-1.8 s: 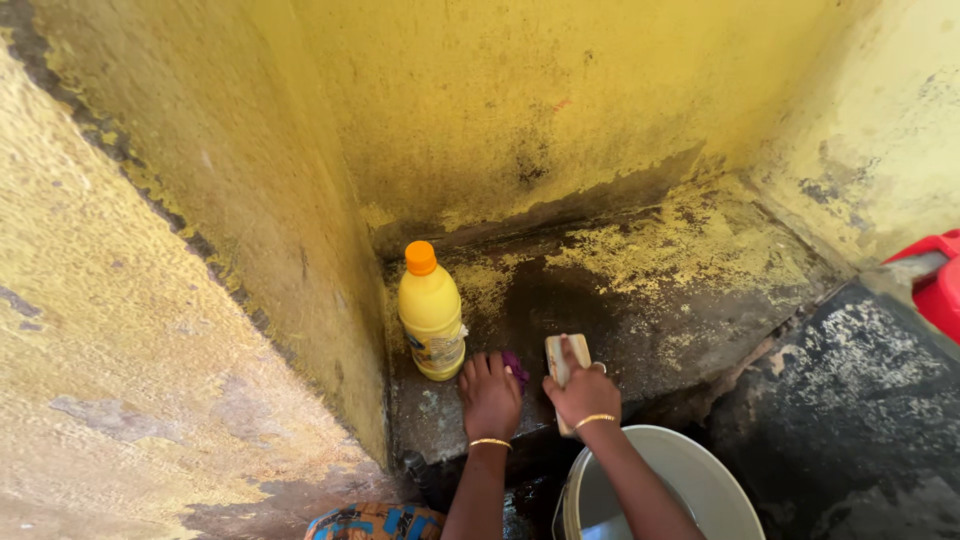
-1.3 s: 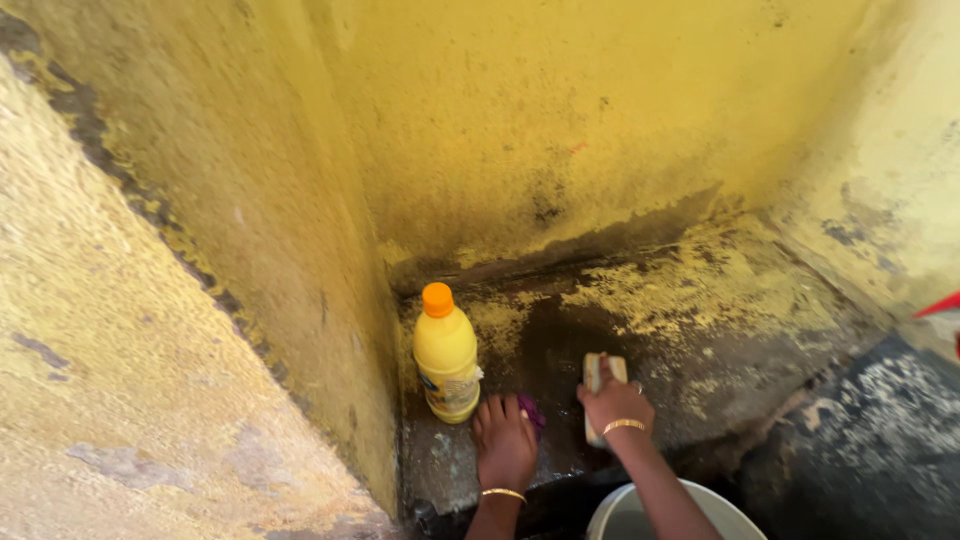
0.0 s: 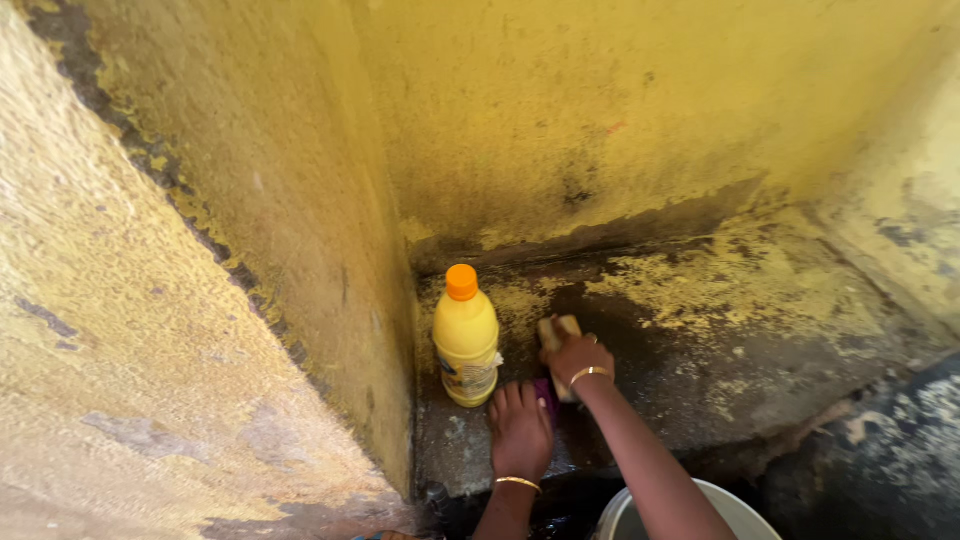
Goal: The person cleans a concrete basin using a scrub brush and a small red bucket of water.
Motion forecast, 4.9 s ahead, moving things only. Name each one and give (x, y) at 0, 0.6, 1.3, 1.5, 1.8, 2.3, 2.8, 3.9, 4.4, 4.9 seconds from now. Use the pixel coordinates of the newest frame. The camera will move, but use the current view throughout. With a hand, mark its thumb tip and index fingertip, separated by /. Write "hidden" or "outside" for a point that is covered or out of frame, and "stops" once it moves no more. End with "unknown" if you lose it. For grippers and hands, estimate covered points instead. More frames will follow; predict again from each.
scrub brush with red bristles: (564, 354) (620, 328) (552, 346) (550, 341) (611, 338) (626, 415) (626, 376) (579, 411) (562, 328) (563, 362)
right hand: (539, 357)/(554, 315) (597, 326)/(616, 293) (525, 346)/(552, 312) (527, 344)/(539, 306) (588, 331)/(611, 303) (599, 406)/(637, 371) (601, 364)/(626, 332) (554, 415)/(555, 365) (538, 325)/(558, 290) (541, 363)/(550, 317)

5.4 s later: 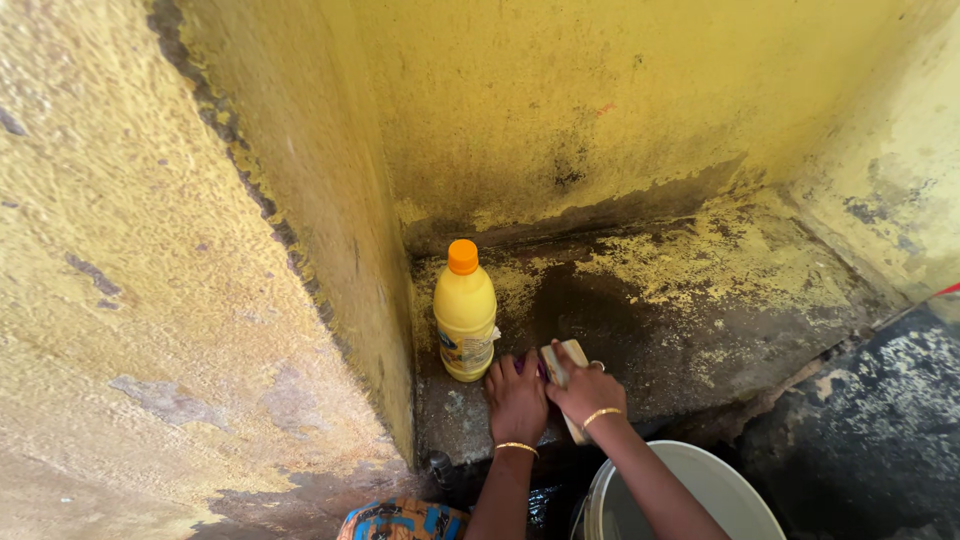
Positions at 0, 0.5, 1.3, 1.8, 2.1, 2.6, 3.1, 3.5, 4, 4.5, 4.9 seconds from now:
scrub brush with red bristles: (573, 386) (563, 310) (621, 371) (639, 384) (629, 326) (580, 305) (529, 303) (628, 337) (570, 313) (592, 351) (606, 372)
white plastic bucket: (682, 501) (682, 501) (682, 501) (682, 501) (682, 501) (682, 501) (682, 501) (697, 519) (672, 532) outside outside
left hand: (538, 381)/(530, 353) (536, 377)/(530, 352) (535, 380)/(527, 354) (568, 364)/(532, 333) (625, 332)/(618, 328) (610, 340)/(565, 309) (548, 334)/(510, 293) (636, 377)/(617, 323) (584, 344)/(562, 299) (583, 382)/(585, 331) (588, 415)/(598, 358)
right hand: (548, 388)/(557, 338) (540, 310)/(557, 272) (596, 370)/(613, 323) (630, 393)/(660, 328) (621, 355)/(658, 299) (653, 380)/(682, 313) (699, 471)/(709, 403) (709, 464)/(709, 411) (712, 478)/(716, 470) outside outside

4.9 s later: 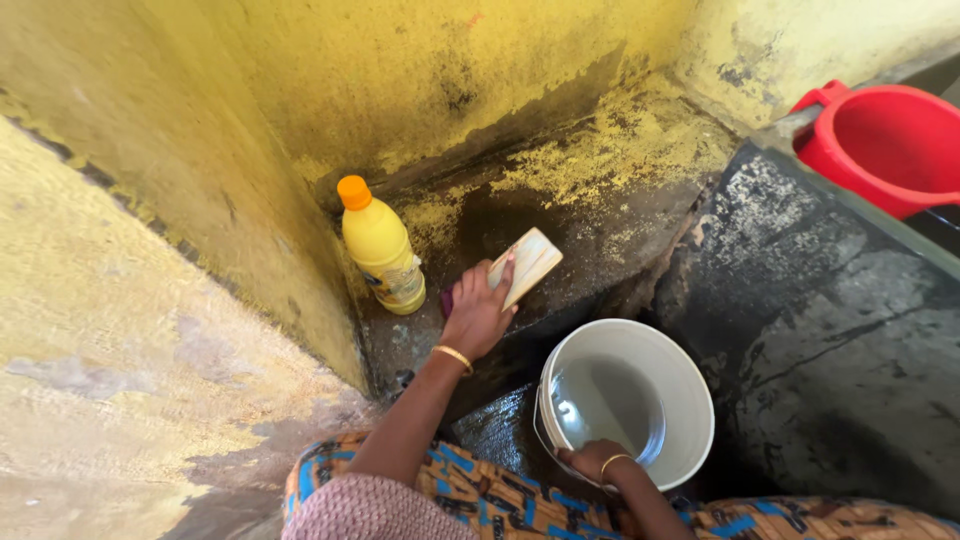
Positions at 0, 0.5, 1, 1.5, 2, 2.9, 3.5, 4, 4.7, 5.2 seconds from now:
scrub brush with red bristles: (521, 270) (493, 281) (538, 309) (562, 344) (543, 365) (531, 376) (547, 369) (562, 337) (552, 351) (585, 326)
white plastic bucket: (624, 407) (633, 446) (642, 470) (656, 458) stops
left hand: (515, 312)/(510, 260) (492, 323)/(478, 268) (524, 347)/(515, 284) (553, 384)/(556, 345) (501, 334)/(508, 307) (497, 334)/(502, 308) (499, 335)/(504, 308) (500, 330)/(506, 304) (502, 326)/(508, 301) (502, 322)/(508, 299)
right hand: (561, 451)/(589, 476) (572, 508)/(594, 518) (564, 506)/(582, 499) (558, 355)/(534, 358) (534, 364)/(564, 367) (544, 366)/(524, 374) (557, 357)/(576, 364) (561, 331)/(586, 329) (572, 341)/(550, 352) (593, 317)/(601, 322)

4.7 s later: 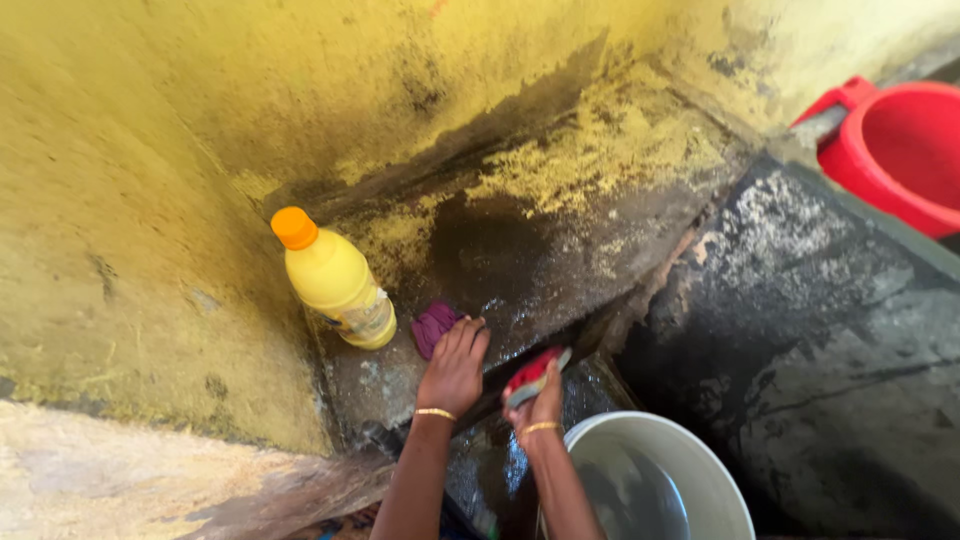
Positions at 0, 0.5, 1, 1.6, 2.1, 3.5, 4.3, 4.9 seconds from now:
scrub brush with red bristles: (535, 376) (571, 346) (553, 355) (533, 366) (584, 337) hidden (775, 410) (723, 414)
small red bucket with spout: (900, 153) (900, 153) (900, 153) (900, 153) (900, 153) (904, 152) (643, 451) (593, 506)
left hand: (478, 359)/(485, 330) (478, 353)/(484, 326) (482, 352)/(488, 324) (479, 353)/(486, 324) (478, 353)/(484, 325) (896, 159)/(845, 159) (611, 420)/(608, 432) (604, 464)/(596, 458)
right hand: (557, 366)/(533, 377) (580, 338)/(588, 340) (570, 339)/(552, 349) (526, 365)/(563, 355) (583, 326)/(606, 324) (682, 408)/(663, 380) (784, 398)/(749, 374) (715, 409)/(706, 374)

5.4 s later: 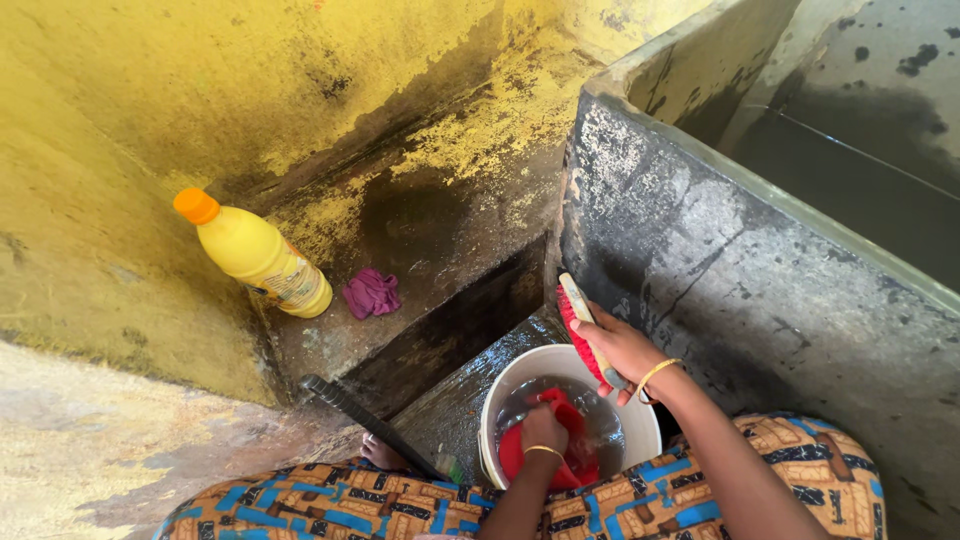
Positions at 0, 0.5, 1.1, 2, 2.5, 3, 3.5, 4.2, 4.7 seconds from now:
scrub brush with red bristles: (588, 330) (608, 313) (585, 324) (475, 316) (458, 333) (476, 346) (484, 299) (478, 318) (508, 305)
small red bucket with spout: (547, 447) (576, 419) (407, 278) (380, 247) (380, 249) (393, 220) stops
left hand: (550, 420)/(549, 413) (537, 414)/(540, 411) (385, 266)/(369, 283) (360, 235)/(348, 243) (362, 236)/(348, 245) (374, 228)/(369, 241) (413, 282)/(403, 289) (426, 325)/(432, 287) (425, 326)/(434, 287)
right hand: (573, 327)/(575, 305) (604, 306)/(601, 312) (583, 312)/(578, 330) (488, 292)/(471, 308) (477, 306)/(454, 323) (482, 330)/(474, 340) (493, 286)/(474, 297) (483, 302)/(474, 312) (506, 288)/(513, 294)

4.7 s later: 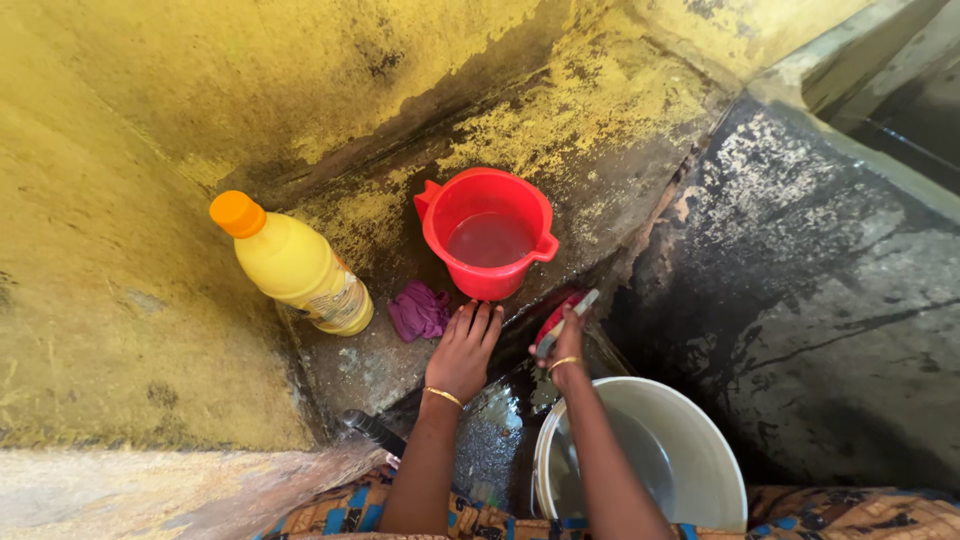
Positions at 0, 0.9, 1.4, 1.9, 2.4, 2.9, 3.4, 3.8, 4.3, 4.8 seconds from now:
scrub brush with red bristles: (564, 321) (526, 340) (502, 364) (514, 346) (543, 323) (544, 326) (496, 370) (527, 330) (505, 353) hidden
left hand: (481, 346)/(495, 303) (490, 346)/(492, 303) (483, 334)/(498, 313) (464, 331)/(484, 314) (460, 337)/(482, 317) (462, 334)/(483, 315) (466, 331)/(487, 312) (466, 328)/(483, 314) (469, 326)/(483, 313) (508, 342)/(489, 309)
right hand: (567, 303)/(566, 307) (517, 350)/(554, 330) (485, 372)/(536, 345) (499, 346)/(554, 330) (529, 324)/(575, 316) (533, 321)/(583, 299) (483, 378)/(530, 343) (518, 327)/(568, 319) (494, 357)/(520, 357) (497, 358)/(476, 364)

